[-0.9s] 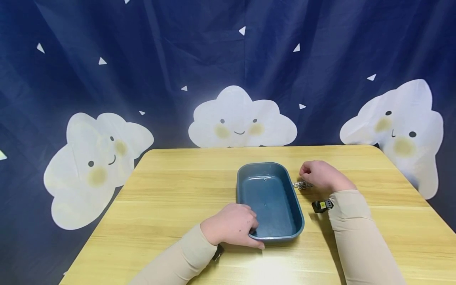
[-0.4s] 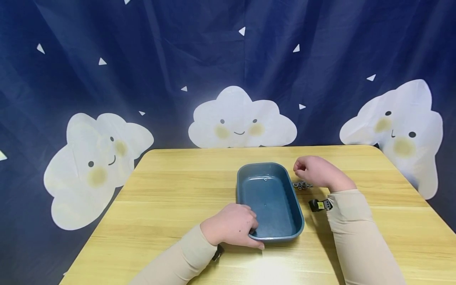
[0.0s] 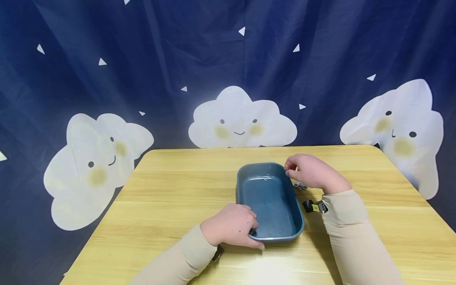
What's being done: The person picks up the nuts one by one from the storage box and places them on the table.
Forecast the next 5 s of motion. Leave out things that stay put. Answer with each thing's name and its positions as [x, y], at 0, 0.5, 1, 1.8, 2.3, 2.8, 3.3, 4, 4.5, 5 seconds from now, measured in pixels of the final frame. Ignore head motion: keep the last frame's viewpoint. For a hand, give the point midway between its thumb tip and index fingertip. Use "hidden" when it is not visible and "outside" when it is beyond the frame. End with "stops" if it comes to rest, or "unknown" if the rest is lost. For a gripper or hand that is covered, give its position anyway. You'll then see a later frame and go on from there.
right hand: [287, 173] [274, 175] [264, 178] [262, 183] [264, 187] [267, 191] [272, 193] [270, 195] [271, 197] [269, 193]

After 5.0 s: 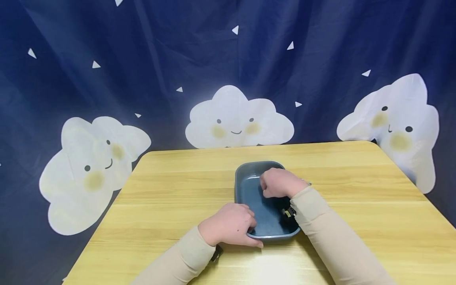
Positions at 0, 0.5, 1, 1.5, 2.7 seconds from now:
right hand: [267, 192] [271, 181] [285, 175] [303, 177] [306, 180]

